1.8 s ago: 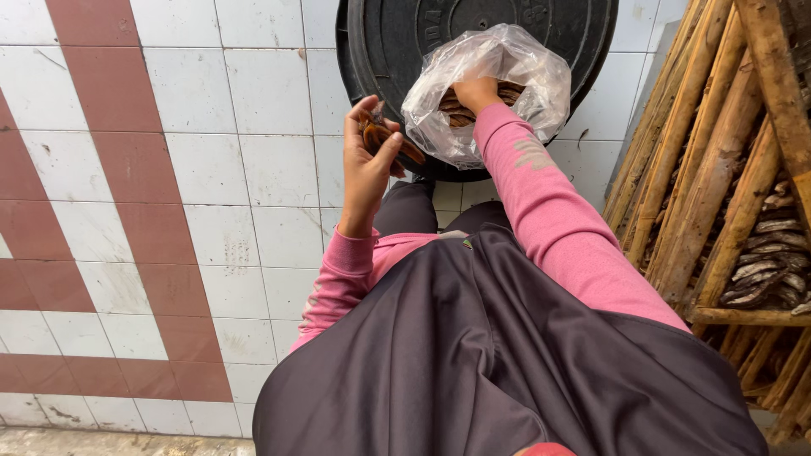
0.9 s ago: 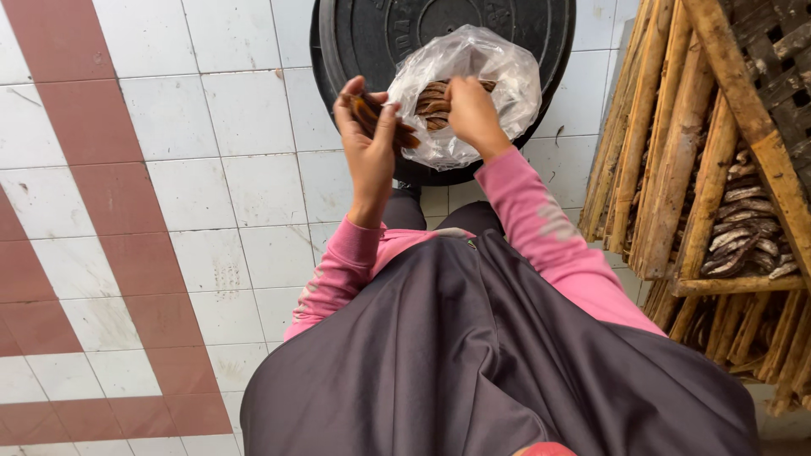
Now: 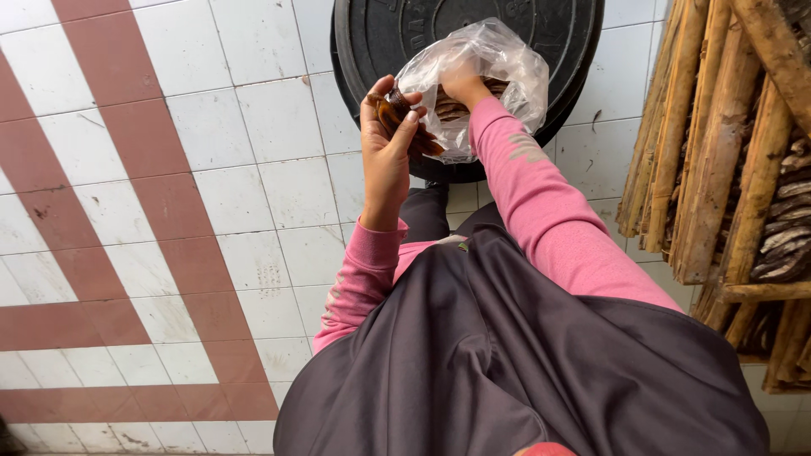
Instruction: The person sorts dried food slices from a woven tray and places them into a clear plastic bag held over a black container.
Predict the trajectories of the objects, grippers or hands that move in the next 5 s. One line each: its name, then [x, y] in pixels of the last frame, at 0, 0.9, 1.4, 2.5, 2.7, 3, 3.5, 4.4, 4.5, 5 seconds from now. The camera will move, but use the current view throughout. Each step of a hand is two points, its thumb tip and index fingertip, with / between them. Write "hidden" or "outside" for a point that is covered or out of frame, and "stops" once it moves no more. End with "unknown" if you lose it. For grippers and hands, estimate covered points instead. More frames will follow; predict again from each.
clear plastic bag of dried slices: [474, 89] [474, 89] [484, 107] [486, 105] [486, 102] [488, 104] [487, 108] [487, 99] [486, 98] [493, 93]
bunch of dried brown slices: [405, 124] [472, 130] [502, 185] hidden hidden hidden [467, 147] [474, 126] [474, 125] [478, 121]
left hand: [413, 114]/[391, 80] [483, 134]/[475, 96] [488, 196]/[502, 181] [478, 173]/[481, 161] [486, 182]/[488, 169] [488, 183]/[489, 170] [481, 163]/[477, 141] [472, 105]/[473, 104] [473, 105]/[472, 100] [476, 126]/[469, 118]
right hand: [448, 59]/[445, 59] [540, 121]/[538, 116] [469, 153]/[467, 143] [458, 127]/[472, 118] [460, 142]/[462, 140] [493, 116]/[495, 107] [495, 116]/[501, 104] [480, 121]/[486, 113] [478, 117]/[482, 107] [486, 100]/[497, 75]

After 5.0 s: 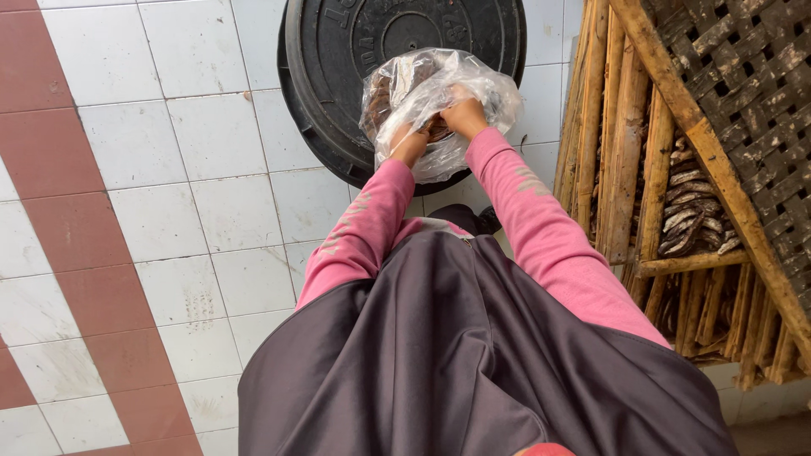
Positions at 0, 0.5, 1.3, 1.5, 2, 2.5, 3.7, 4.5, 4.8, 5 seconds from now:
clear plastic bag of dried slices: [438, 110] [432, 110] [433, 103] [435, 104] [431, 105] [433, 110] [433, 115] [453, 101] [444, 87] [444, 107]
bunch of dried brown slices: [431, 128] [433, 128] [428, 119] [434, 119] [423, 108] hidden hidden hidden hidden hidden
left hand: [429, 132]/[422, 126] [420, 119]/[420, 111] [427, 94]/[436, 82] [429, 91]/[430, 82] [414, 101]/[415, 95] [427, 107]/[427, 103] [459, 105]/[447, 91] [431, 53]/[431, 13] [428, 47]/[427, 15] [417, 59]/[419, 41]
right hand: [438, 108]/[446, 86] [449, 107]/[450, 103] [435, 106]/[427, 89] [431, 102]/[425, 87] [437, 123]/[422, 116] [431, 116]/[424, 109] [453, 116]/[440, 106] [462, 92]/[496, 50] [473, 51]/[480, 22] [471, 67]/[466, 73]

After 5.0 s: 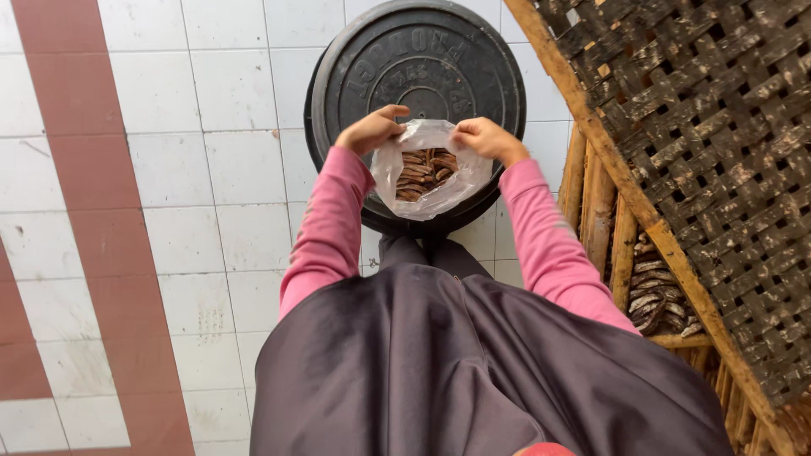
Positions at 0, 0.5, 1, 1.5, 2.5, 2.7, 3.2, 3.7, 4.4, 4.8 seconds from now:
clear plastic bag of dried slices: [428, 168] [416, 154] [435, 172] [428, 178] [425, 172] [433, 163] [433, 178] [432, 173] [435, 169] [433, 165]
left hand: [403, 126]/[407, 107] [366, 157]/[335, 156] [369, 165]/[381, 154] [403, 160]/[398, 132] [375, 164]/[373, 143] [370, 150]/[384, 145] [399, 170]/[385, 122] [410, 121]/[405, 103] [379, 166]/[367, 158] [369, 165]/[364, 161]
right hand: [456, 132]/[452, 137] [473, 143]/[480, 155] [492, 160]/[481, 148] [454, 142]/[462, 135] [480, 143]/[475, 142] [492, 141]/[484, 143] [479, 149]/[481, 143] [482, 131]/[476, 125] [486, 181]/[481, 177] [490, 181]/[488, 168]

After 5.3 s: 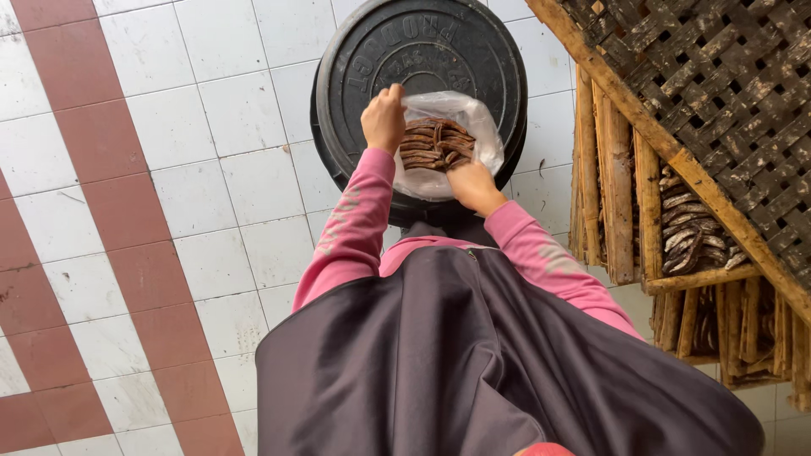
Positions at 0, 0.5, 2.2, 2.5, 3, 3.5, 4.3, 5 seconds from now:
clear plastic bag of dried slices: [444, 144] [440, 200] stops
bunch of dried brown slices: hidden hidden hidden hidden outside outside [559, 174] [412, 191]
dried brown slice: hidden hidden hidden hidden hidden hidden [583, 178] [454, 208]
left hand: [404, 104]/[399, 90] [409, 160]/[409, 138] [750, 126]/[751, 128] [751, 111]/[754, 114] [790, 111]/[784, 108] outside [560, 181]/[568, 157] [421, 202]/[417, 186]
right hand: [455, 189]/[455, 177] [454, 155]/[447, 126] unknown

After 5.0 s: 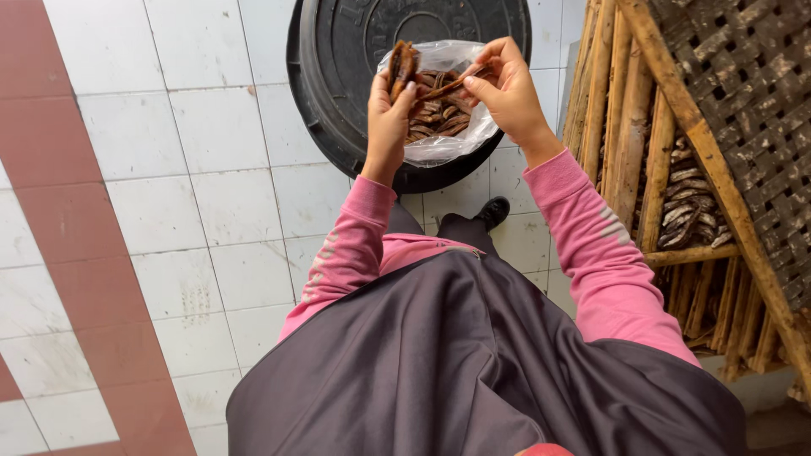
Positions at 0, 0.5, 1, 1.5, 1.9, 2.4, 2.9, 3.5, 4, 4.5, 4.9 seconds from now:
bunch of dried brown slices: [402, 71] [374, 84] [404, 82] [417, 97] [397, 80] [395, 74] [414, 82] [391, 73] [420, 93] hidden hidden
left hand: [411, 85]/[407, 66] [384, 96]/[378, 80] [413, 95]/[408, 78] [428, 108]/[422, 96] [407, 87]/[404, 82] [405, 80]/[399, 70] [418, 90]/[418, 76] [404, 84]/[402, 75] [415, 104]/[421, 93] [435, 91]/[436, 91] [430, 98]/[428, 94]
right hand: [467, 78]/[476, 63] [437, 108]/[434, 105] [466, 105]/[463, 106] [445, 109]/[441, 93] [440, 92]/[443, 83] [437, 106]/[438, 96] [437, 86]/[427, 82] [435, 99]/[431, 94] [450, 107]/[436, 96] [530, 157]/[528, 142] [525, 195]/[525, 182]

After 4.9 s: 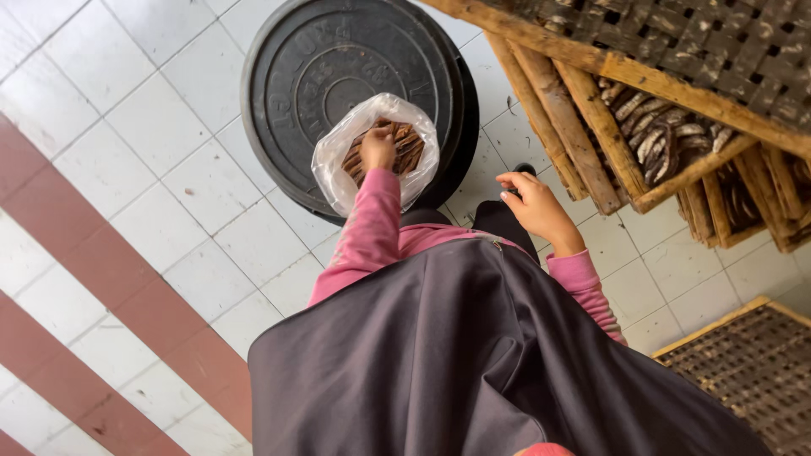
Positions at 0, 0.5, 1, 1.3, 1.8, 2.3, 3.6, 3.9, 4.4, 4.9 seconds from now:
left hand: [390, 134]/[387, 130] [383, 131]/[378, 130] [355, 127]/[348, 130] outside outside outside outside outside outside outside
right hand: [504, 192]/[500, 178] [507, 198]/[504, 182] [641, 102]/[636, 84] outside outside outside outside outside outside outside

